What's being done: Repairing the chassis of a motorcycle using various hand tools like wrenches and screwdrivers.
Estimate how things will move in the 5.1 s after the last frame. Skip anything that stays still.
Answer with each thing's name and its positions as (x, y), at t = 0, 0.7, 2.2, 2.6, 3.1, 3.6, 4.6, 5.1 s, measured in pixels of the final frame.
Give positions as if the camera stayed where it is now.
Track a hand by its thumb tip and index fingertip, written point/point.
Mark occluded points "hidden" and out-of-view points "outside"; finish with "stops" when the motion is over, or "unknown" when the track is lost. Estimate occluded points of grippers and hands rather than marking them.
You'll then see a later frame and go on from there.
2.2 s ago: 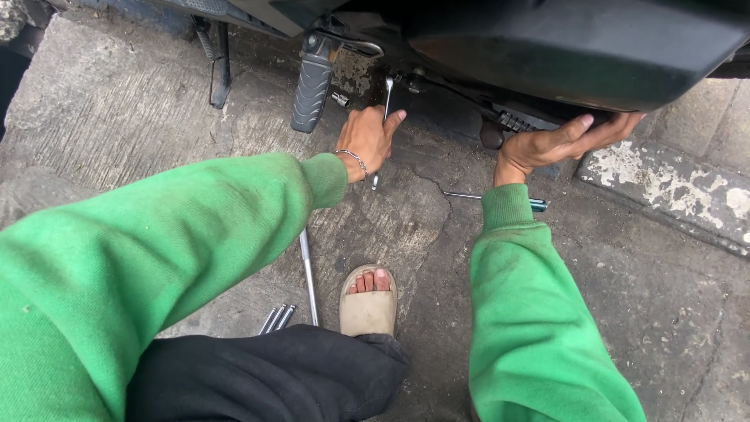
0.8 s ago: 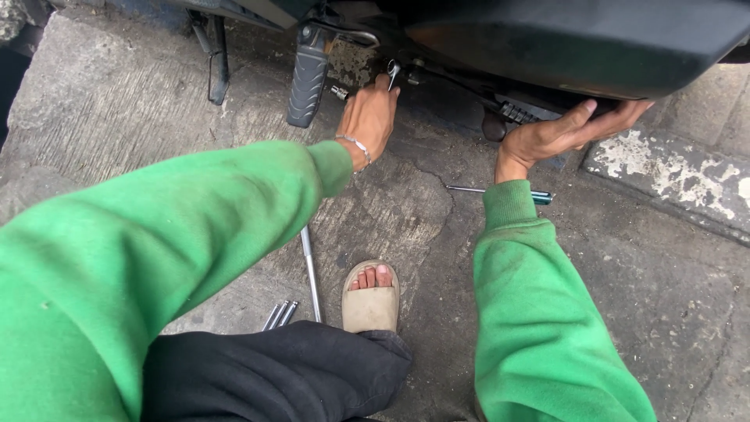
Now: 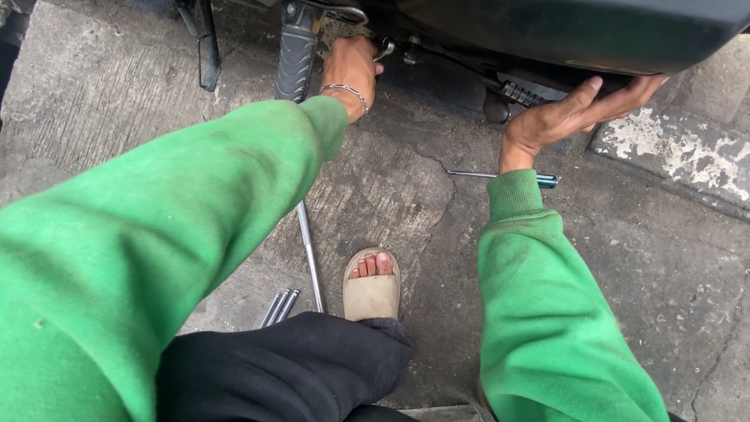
silver combination wrench: (352, 68) (360, 59) (401, 80) (395, 83) (407, 69) (382, 98) (360, 61) (352, 67)
left hand: (359, 50)/(380, 63) (362, 41)/(361, 46) (379, 59)/(383, 36) (375, 56)/(383, 71) (363, 72)/(380, 48) (394, 56)/(383, 44) (375, 51)/(379, 29) (379, 62)/(369, 44)
right hand: (590, 85)/(649, 68) (592, 82)/(653, 69) (395, 104)/(408, 61) (381, 93)/(396, 64) (379, 86)/(404, 57) (377, 123)/(369, 128) (345, 78)/(359, 69) (357, 107)/(365, 90)

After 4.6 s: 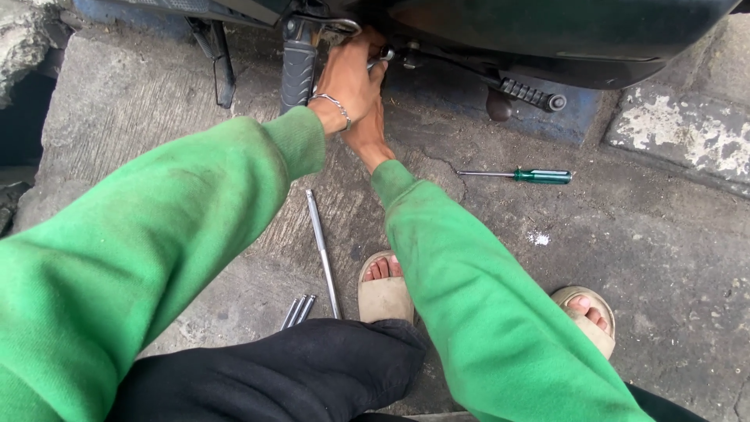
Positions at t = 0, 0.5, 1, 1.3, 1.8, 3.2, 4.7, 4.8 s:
silver combination wrench: (361, 77) (353, 85) (355, 87) (393, 108) (414, 85) (442, 128) (405, 66) (401, 65)
left hand: (375, 67)/(378, 45) (379, 78)/(369, 61) (359, 88)/(360, 37) (370, 78)/(371, 35) (380, 64)/(391, 49) (395, 67)/(403, 78) (387, 78)/(381, 61) (387, 78)/(381, 60)
right hand: (348, 95)/(362, 85) (361, 123)/(369, 105) (358, 135)/(361, 109) (389, 139)/(393, 108) (415, 104)/(418, 76) (434, 169)/(440, 128) (392, 77)/(404, 54) (386, 78)/(396, 54)

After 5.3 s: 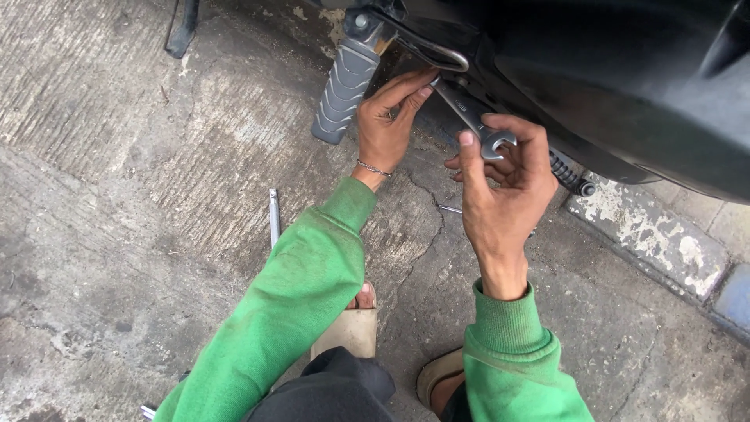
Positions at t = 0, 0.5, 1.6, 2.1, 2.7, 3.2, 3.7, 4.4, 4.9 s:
silver combination wrench: (466, 114) (470, 127) (417, 125) (398, 79) (422, 61) (402, 50) (418, 164) (528, 187) (524, 171)
left hand: (431, 95)/(433, 74) (438, 100)/(441, 82) (433, 128)/(427, 83) (414, 88)/(418, 76) (413, 68)/(414, 53) (383, 59)/(400, 41) (427, 169)/(408, 147) (473, 111)/(451, 85) (472, 107)/(450, 70)
right hand: (462, 137)/(491, 119) (465, 154)/(493, 135) (369, 185)/(377, 175) (372, 193)/(372, 174) (361, 243)/(356, 232) (370, 246)/(366, 235) (423, 211)/(434, 183) (557, 187)/(551, 192) (554, 174)/(551, 177)

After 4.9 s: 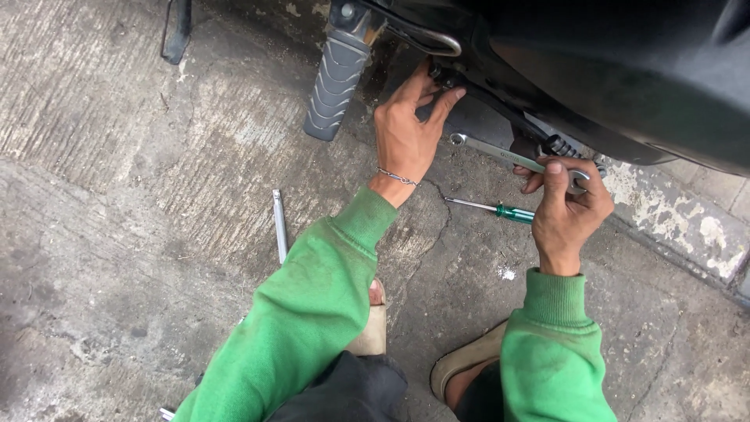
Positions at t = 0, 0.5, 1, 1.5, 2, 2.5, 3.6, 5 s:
silver combination wrench: (518, 159) (486, 108) (477, 95) (478, 92) (461, 99) (455, 114) (381, 64) (427, 143)
left hand: (461, 97)/(436, 60) (426, 83)/(426, 63) (419, 71)/(422, 61) (420, 77)/(427, 69) (417, 73)/(426, 60) (420, 72)/(429, 62) (392, 69)/(371, 44) (425, 138)/(450, 154)
right hand: (550, 161)/(547, 164) (511, 124)/(512, 113) (480, 116)/(498, 90) (489, 110)/(501, 89) (452, 133)/(482, 102) (442, 154)/(470, 126) (378, 253)/(374, 242) (442, 194)/(453, 169)

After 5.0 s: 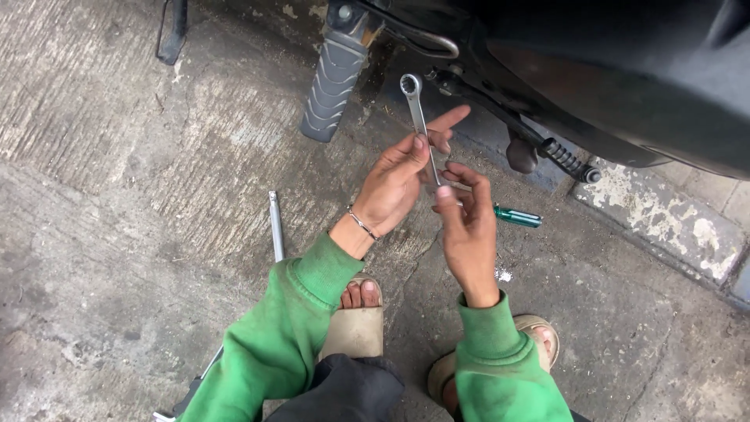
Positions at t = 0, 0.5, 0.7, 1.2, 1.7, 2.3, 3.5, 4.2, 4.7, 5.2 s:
silver combination wrench: (425, 140) (485, 130) (477, 126) (479, 98) (470, 97) (435, 129) (377, 101) (464, 113) (470, 85) (456, 105)
left hand: (424, 135)/(449, 151) (425, 122)/(428, 83) (424, 97)/(414, 56) (425, 74)/(426, 64) (417, 75)/(419, 60) (423, 78)/(428, 62) (385, 100)/(387, 93) (423, 89)/(401, 43) (418, 82)/(418, 52) (411, 92)/(422, 62)
right hand: (441, 192)/(451, 167) (503, 171)/(493, 156) (491, 150)/(492, 131) (501, 113)/(513, 85) (482, 125)/(508, 102) (417, 188)/(447, 154) (379, 238)/(395, 209) (492, 136)/(482, 124) (474, 106)/(489, 73) (453, 140)/(475, 105)

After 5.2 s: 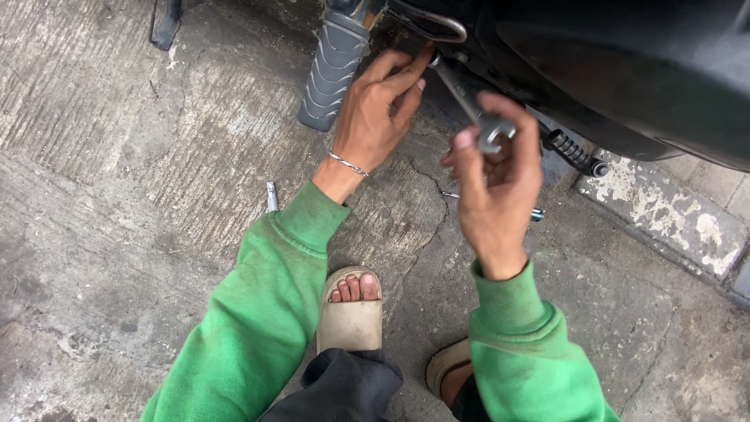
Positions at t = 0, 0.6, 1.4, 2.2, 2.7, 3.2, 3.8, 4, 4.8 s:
silver combination wrench: (464, 100) (388, 68) (386, 96) (417, 155) (458, 134) (474, 107) (484, 90) (479, 93) (464, 107)
left hand: (418, 85)/(430, 54) (410, 88)/(397, 45) (431, 86)/(421, 77) (421, 125)/(442, 126) (439, 101)/(420, 77) (437, 80)/(427, 51) (435, 66)/(431, 55) (427, 60)/(429, 66) (433, 58)/(432, 65)
right hand: (461, 136)/(486, 100) (370, 258)/(363, 220) (567, 162)/(539, 156) (392, 210)/(412, 176) (480, 166)/(477, 147) (499, 135)/(496, 111) (496, 100)/(504, 86) (493, 99)/(511, 98) (461, 126)/(477, 116)

